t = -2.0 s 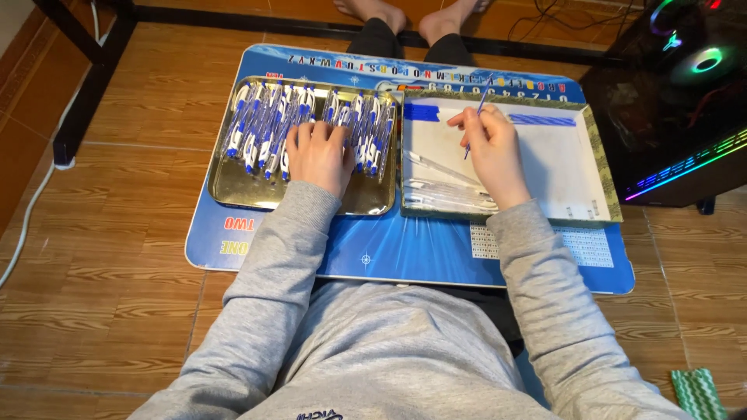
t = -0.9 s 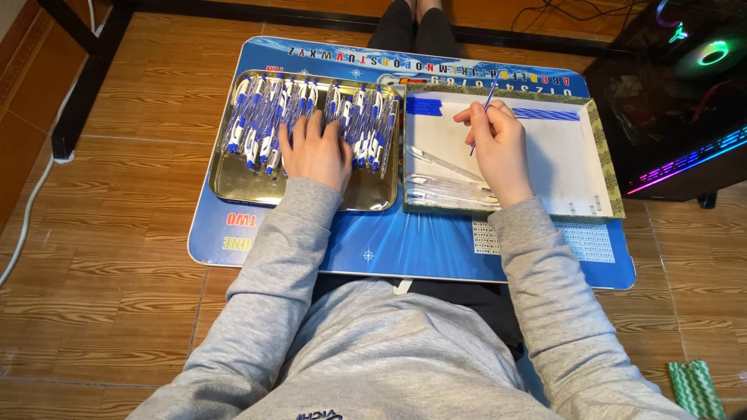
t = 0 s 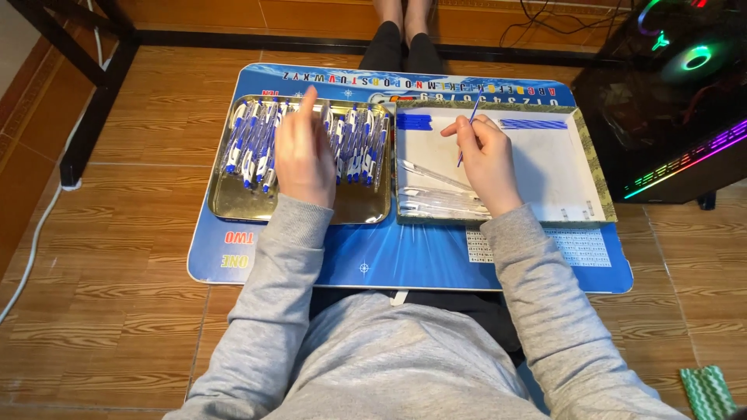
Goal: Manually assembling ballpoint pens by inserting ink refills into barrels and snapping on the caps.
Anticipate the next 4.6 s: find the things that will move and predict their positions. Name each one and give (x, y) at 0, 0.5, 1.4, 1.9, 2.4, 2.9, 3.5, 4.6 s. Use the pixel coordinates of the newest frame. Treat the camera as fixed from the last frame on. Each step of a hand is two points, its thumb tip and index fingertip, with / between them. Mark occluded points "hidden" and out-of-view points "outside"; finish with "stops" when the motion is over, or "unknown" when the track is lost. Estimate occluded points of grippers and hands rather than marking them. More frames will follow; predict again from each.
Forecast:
thin blue ink refill: (470, 124) (485, 119) (491, 118) (462, 123) (463, 124) (464, 126) (460, 116) (528, 80)
clear pen barrel with white clip: (323, 131) (479, 143) (406, 117) (401, 141) (425, 144) (422, 141) (427, 140) (420, 150)
blue pen plunger: hidden (513, 165) (411, 77) (406, 95) (411, 102) (407, 94) (416, 91) (471, 99)
left hand: (316, 125)/(314, 95) (457, 109)/(448, 110) (403, 95)/(424, 93) (408, 104)/(427, 104) (413, 110)/(424, 105) (413, 107)/(418, 100) (426, 121)/(423, 107) (441, 137)/(440, 132)
right hand: (462, 118)/(446, 141) (474, 113)/(458, 133) (479, 106)/(456, 120) (447, 114)/(432, 113) (447, 115)/(433, 112) (445, 117)/(428, 124) (446, 116)/(432, 118) (489, 87)/(486, 89)

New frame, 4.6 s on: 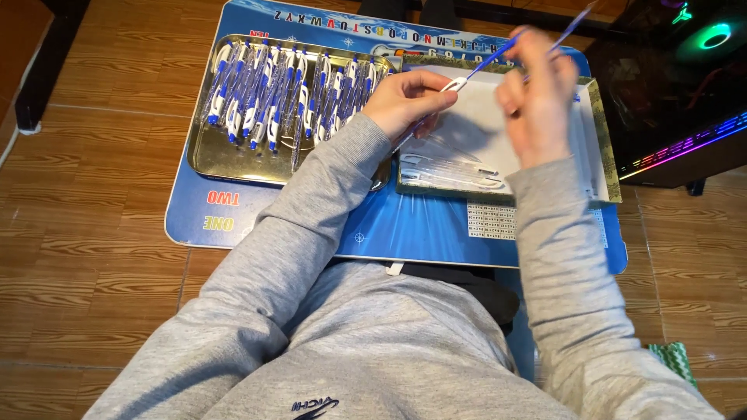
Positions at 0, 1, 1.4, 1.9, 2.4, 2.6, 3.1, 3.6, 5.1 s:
thin blue ink refill: (563, 37) hidden hidden (471, 66) (524, 33) (562, 17) (532, 41) (458, 130) (530, 62)
clear pen barrel with white clip: (430, 112) (425, 107) (424, 107) (432, 90) (483, 34) (498, 21) (529, 67) (450, 141) (453, 152)
blue pen plunger: (496, 55) hidden hidden hidden hidden hidden hidden (423, 91) hidden
thin blue ink refill: hidden hidden hidden hidden (465, 48) (454, 62) (429, 31) (387, 25) (454, 54)
left hand: (455, 99)/(453, 93) (444, 84)/(448, 82) (446, 82)/(447, 80) (426, 52)/(430, 57) (438, 79)/(444, 67) (444, 79)/(451, 74) (420, 50)/(432, 54) (385, 32)/(397, 32) (434, 72)/(437, 73)
right hand: (517, 42)/(512, 45) (440, 98)/(440, 112) (442, 99)/(439, 109) (444, 69)/(432, 72) (486, 39)/(472, 35) (532, 1)/(529, 12) (530, 66)/(523, 66) (447, 147)/(446, 148) (502, 72)/(491, 54)

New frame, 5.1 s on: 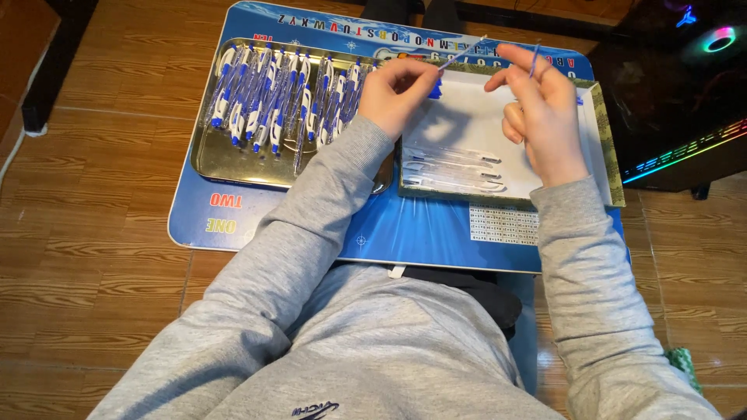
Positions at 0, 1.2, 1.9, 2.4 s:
thin blue ink refill: (533, 64) (591, 171) (597, 145) (513, 77)
thin blue ink refill: (458, 56) (476, 102) (477, 109) (467, 106)
left hand: (437, 74)/(440, 74) (456, 104)/(459, 107) (460, 110)/(462, 112) (466, 115)/(465, 119)
right hand: (505, 74)/(494, 55) (578, 190)/(582, 195) (577, 159)/(577, 163) (482, 83)/(477, 74)

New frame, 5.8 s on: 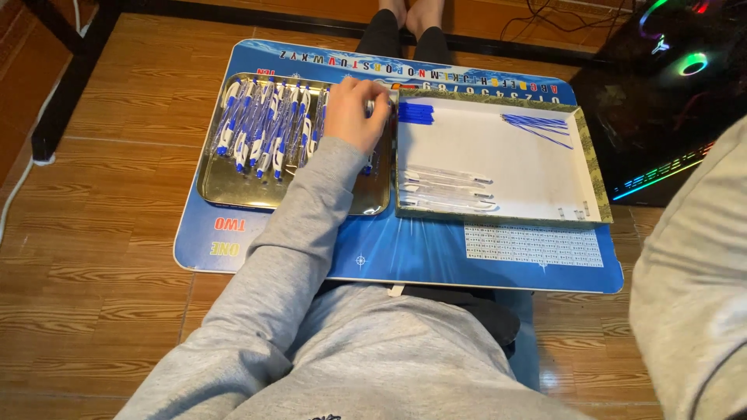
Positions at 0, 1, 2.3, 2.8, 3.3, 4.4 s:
thin blue ink refill: hidden (541, 92) (534, 90) (538, 94) (442, 143) (478, 133)
clear pen barrel with white clip: hidden hidden (323, 111) (347, 129) (396, 114) (427, 133)
blue pen plunger: hidden hidden hidden hidden (356, 74) (390, 86)
left hand: (382, 100)/(386, 98) (343, 122)/(334, 109) (344, 125)/(341, 120) (344, 88)/(350, 73) (361, 83)/(371, 69) (426, 107)/(415, 107)
right hand: outside (536, 74)/(500, 91) (524, 78)/(491, 90) (515, 90)/(493, 98) (416, 146)/(414, 130) (450, 116)/(431, 116)

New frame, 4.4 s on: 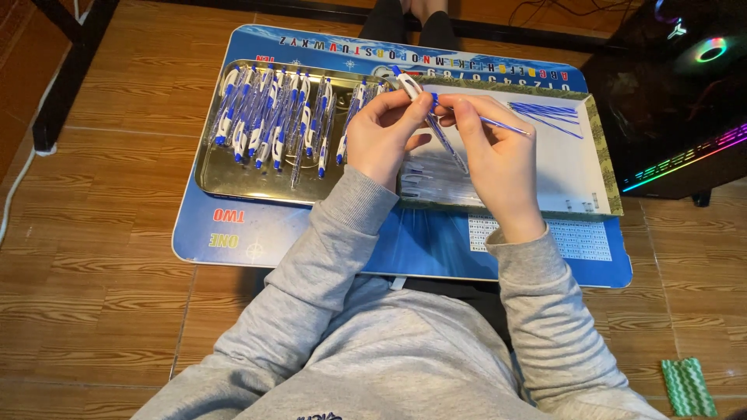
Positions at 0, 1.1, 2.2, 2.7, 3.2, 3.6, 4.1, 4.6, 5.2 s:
thin blue ink refill: (488, 120) (494, 104) (506, 113) (576, 94) (536, 137) (478, 132) (411, 121) (413, 120) (417, 118)
clear pen barrel with white clip: (433, 121) (432, 127) (426, 142) (429, 136) (383, 103) (374, 106) (371, 110) (375, 112) (392, 116)
blue pen plunger: (396, 71) (427, 70) (460, 119) (522, 90) (493, 133) (454, 143) (418, 114) stops
left hand: (432, 93)/(421, 94) (445, 107)/(424, 93) (449, 141)/(435, 132) (447, 118)/(457, 140) (381, 64)/(415, 84) (374, 64)/(397, 70) (376, 65)/(401, 71) (379, 66)/(399, 68) (388, 73)/(400, 67)
right hand: (458, 102)/(438, 103) (483, 97)/(458, 102) (471, 107)/(460, 107) (558, 68)/(543, 77) (498, 143)/(495, 134) (456, 145)/(453, 143) (409, 134)/(411, 133) (409, 125)/(412, 131) (411, 119)/(406, 112)

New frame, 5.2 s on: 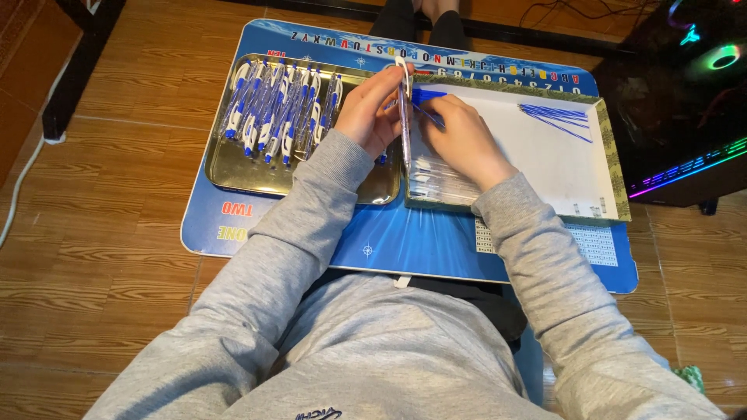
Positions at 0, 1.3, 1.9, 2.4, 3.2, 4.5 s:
thin blue ink refill: (430, 117) (617, 50) (545, 109) (456, 165) (468, 162) (596, 177)
clear pen barrel with white clip: (405, 114) (584, 42) (513, 116) (456, 178) stops
thin blue ink refill: hidden (437, 66) (394, 56) (389, 53) (406, 60) (445, 98)
left hand: (404, 71)/(415, 65) (424, 92)/(437, 91) (392, 65)/(415, 69) (387, 62)/(411, 66) (406, 78)/(421, 79) (436, 111)/(446, 113)
right hand: (423, 117)/(418, 110) (647, 11)/(641, 14) (525, 110)/(505, 105) (446, 184)/(452, 184) (447, 175)/(449, 177) (577, 190)/(578, 193)

